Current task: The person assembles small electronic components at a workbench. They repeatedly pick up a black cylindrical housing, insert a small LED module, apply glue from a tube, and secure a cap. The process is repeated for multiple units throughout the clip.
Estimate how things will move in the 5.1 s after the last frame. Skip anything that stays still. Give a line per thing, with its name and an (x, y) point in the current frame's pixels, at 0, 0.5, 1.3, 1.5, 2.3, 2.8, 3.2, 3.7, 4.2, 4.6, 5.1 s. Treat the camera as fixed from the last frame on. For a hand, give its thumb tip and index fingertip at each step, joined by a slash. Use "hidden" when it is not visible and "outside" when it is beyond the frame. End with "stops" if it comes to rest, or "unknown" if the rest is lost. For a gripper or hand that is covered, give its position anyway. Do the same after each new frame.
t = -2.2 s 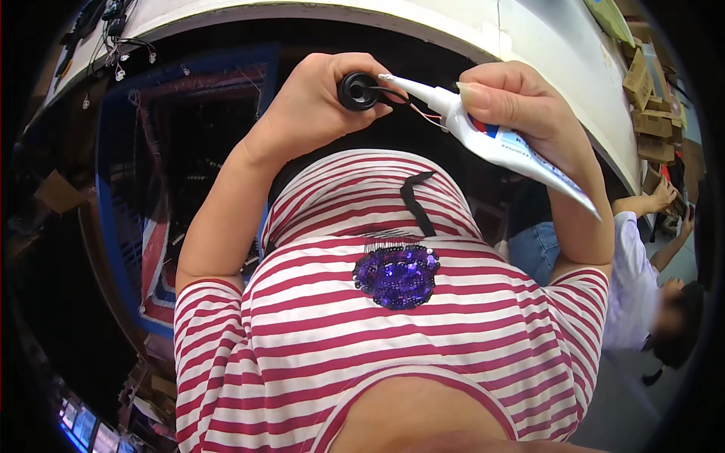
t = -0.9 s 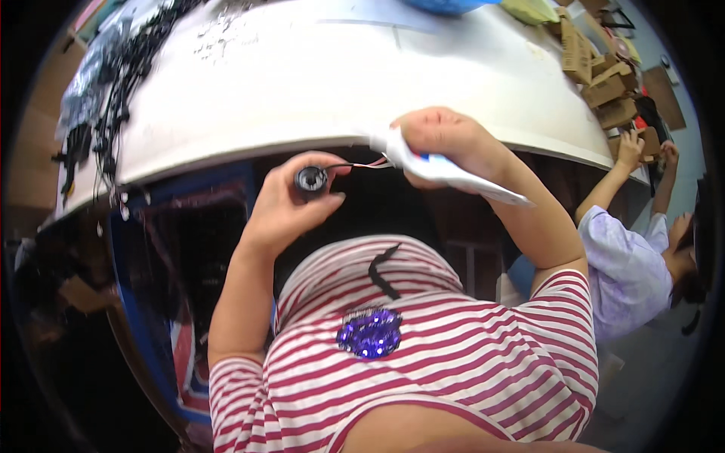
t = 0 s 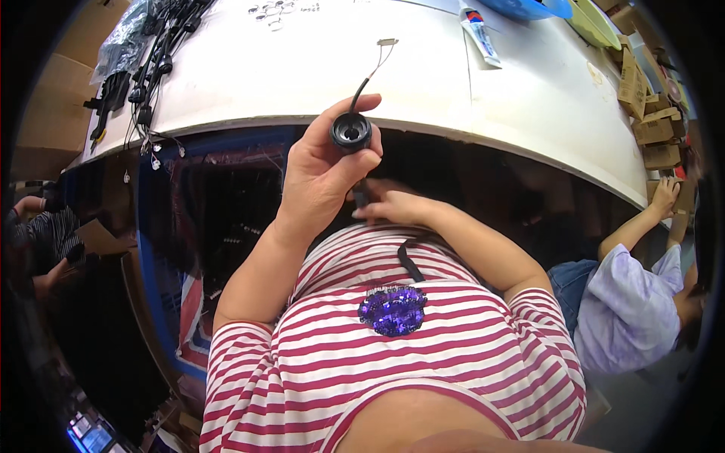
black lamp housing with wired LED and cable: (351, 133) (374, 164) (344, 177) (348, 187) (349, 191) (355, 197) (329, 174) (333, 188) (331, 191) (330, 145) (396, 128)
small clear lens: hidden hidden hidden hidden hidden hidden hidden hidden (340, 64) (342, 73) (405, 122)
left hand: (378, 158)/(373, 101) (399, 201)/(393, 139) (359, 214)/(360, 167) (349, 222)/(366, 183) (341, 202)/(360, 193) (346, 209)/(369, 201) (340, 191)/(345, 161) (345, 205)/(344, 178) (339, 203)/(344, 187) (344, 168)/(352, 152) (401, 154)/(405, 139)
right hand: (361, 214)/(355, 202) (361, 211)/(362, 210) (368, 211)/(363, 210) (369, 211)/(362, 210) (371, 218)/(365, 216) (378, 212)/(375, 210) (387, 218)/(389, 211) (290, 22)/(290, 18) (346, 61)/(355, 57) (350, 76)/(352, 68) (420, 131)/(403, 108)

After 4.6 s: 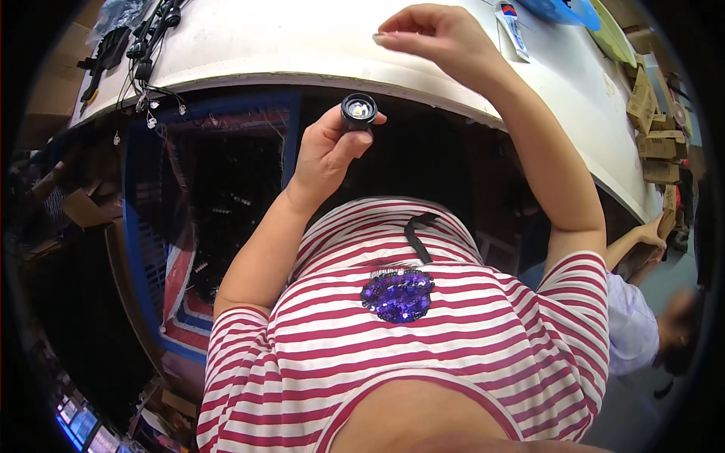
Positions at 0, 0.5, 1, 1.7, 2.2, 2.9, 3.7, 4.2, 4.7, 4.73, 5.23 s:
black lamp housing with wired LED and cable: (359, 110) (479, 95) (549, 63) (467, 27) (405, 17) (431, 65) (451, 77) (431, 79) (438, 85) (437, 84) (453, 91)
small clear lens: (379, 37) (453, 95) (441, 78) (372, 62) (369, 71) hidden hidden hidden hidden hidden hidden
black ring cap: hidden hidden hidden outside (419, 38) (425, 84) (449, 91) (446, 92) (455, 101) stops
left hand: (373, 135)/(380, 120) (432, 128)/(436, 114) (459, 107)/(454, 90) (396, 85)/(391, 72) (388, 94)/(389, 78) (424, 112)/(424, 99) (443, 119)/(441, 103) (439, 122)/(434, 109) (440, 126)/(438, 117) (440, 126)/(438, 115) (446, 127)/(441, 113)
right hand: (390, 41)/(389, 35) (466, 107)/(452, 82) (526, 33)/(513, 8) outside (432, 30)/(428, 8) (444, 95)/(432, 54) (461, 105)/(453, 69) (456, 106)/(440, 66) (458, 114)/(461, 78) (458, 114)/(463, 78) (459, 120)/(475, 93)

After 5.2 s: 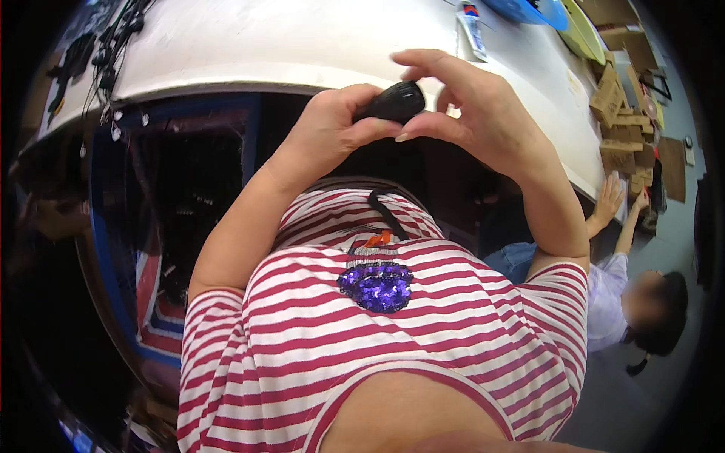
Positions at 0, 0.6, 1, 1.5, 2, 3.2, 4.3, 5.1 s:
black lamp housing with wired LED and cable: (391, 104) (380, 106) (324, 10) hidden hidden (576, 75) stops
black lamp housing with wired LED and cable: hidden hidden hidden hidden hidden (134, 30) (371, 148) (181, 133)
black ring cap: (411, 99) (329, 93) (286, 0) hidden hidden (573, 58) stops
left hand: (395, 129)/(391, 114) (383, 128)/(379, 119) (352, 24)/(381, 26) (433, 447)/(487, 425) (415, 442)/(428, 434) (130, 38)/(120, 40) (158, 166)/(189, 121) (156, 166)/(180, 78)
right hand: (404, 125)/(423, 96) (406, 138)/(426, 108) (380, 174)/(369, 175) unknown

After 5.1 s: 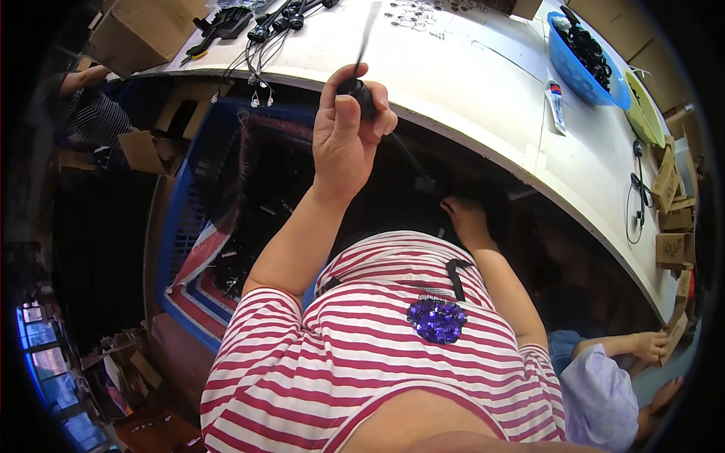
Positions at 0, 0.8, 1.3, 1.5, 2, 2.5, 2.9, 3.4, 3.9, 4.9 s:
black lamp housing with wired LED and cable: (356, 97) (452, 155) (466, 186) (470, 196) (471, 183) (488, 212) (489, 210) (501, 195) (497, 199) hidden
left hand: (336, 103)/(362, 66) (465, 171)/(473, 151) (484, 222)/(493, 196) (479, 217)/(489, 199) (433, 187)/(430, 152) (455, 167)/(456, 171) (455, 167)/(456, 174) (465, 175)/(464, 179) (467, 176)/(463, 182) (449, 168)/(453, 174)
right hand: (444, 208)/(446, 204) (494, 173)/(491, 149) (487, 184)/(483, 178) (492, 170)/(486, 164) (463, 171)/(464, 169) (480, 181)/(479, 174) (478, 179)/(474, 180) (480, 191)/(476, 186) (479, 190)/(481, 181) (468, 190)/(467, 179)

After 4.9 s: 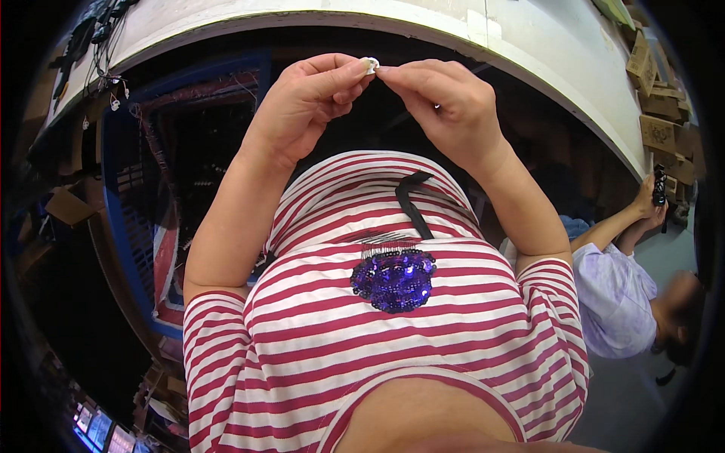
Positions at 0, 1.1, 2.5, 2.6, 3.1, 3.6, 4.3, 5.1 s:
white glue tube: outside outside (413, 83) (411, 82) (417, 83) (412, 82) (509, 73) (500, 69)
black lamp housing with wired LED and cable: hidden (326, 57) (347, 36) (345, 36) (349, 33) (340, 32) (347, 35) (353, 30)
left hand: (358, 65)/(368, 71) (369, 58)/(360, 58) (404, 51)/(398, 42) (403, 50)/(396, 43) (408, 50)/(400, 43) (399, 46)/(391, 40) (394, 65)/(394, 37) (405, 55)/(405, 29)
right hand: (397, 87)/(390, 73) outside (397, 44)/(410, 54) (395, 42)/(411, 54) (397, 37)/(421, 57) (390, 33)/(419, 56) (471, 14)/(444, 49) (449, 15)/(446, 60)

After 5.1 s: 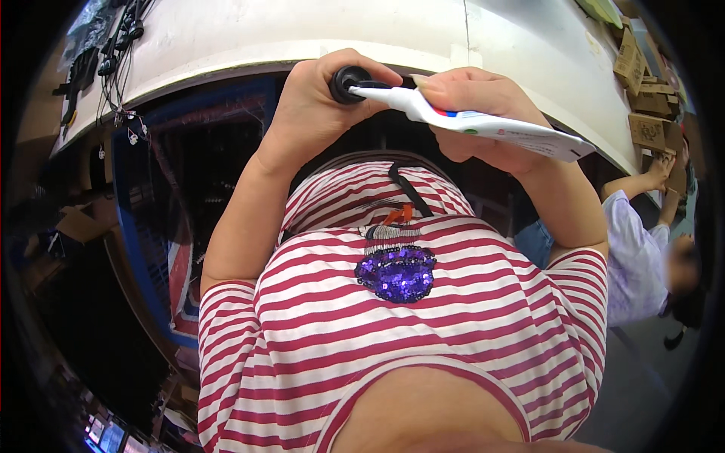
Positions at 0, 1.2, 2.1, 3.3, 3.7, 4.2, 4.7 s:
white glue tube: (470, 122) outside stops
black lamp housing with wired LED and cable: (350, 85) (355, 62) (360, 81) (280, 34) (354, 40) (356, 35) (342, 42)
small clear lens: hidden hidden hidden (326, 4) (361, 22) (357, 32) (344, 38)
left hand: (394, 105)/(393, 81) (392, 76)/(381, 13) (393, 98)/(384, 38) (271, 52)/(306, 24) (351, 60)/(359, 57) (364, 50)/(374, 38) (351, 53)/(359, 41)
right hand: (428, 80)/(426, 119) (346, 133)/(343, 114) (356, 147)/(358, 143) (335, 8)/outside (381, 32)/(356, 9) outside outside

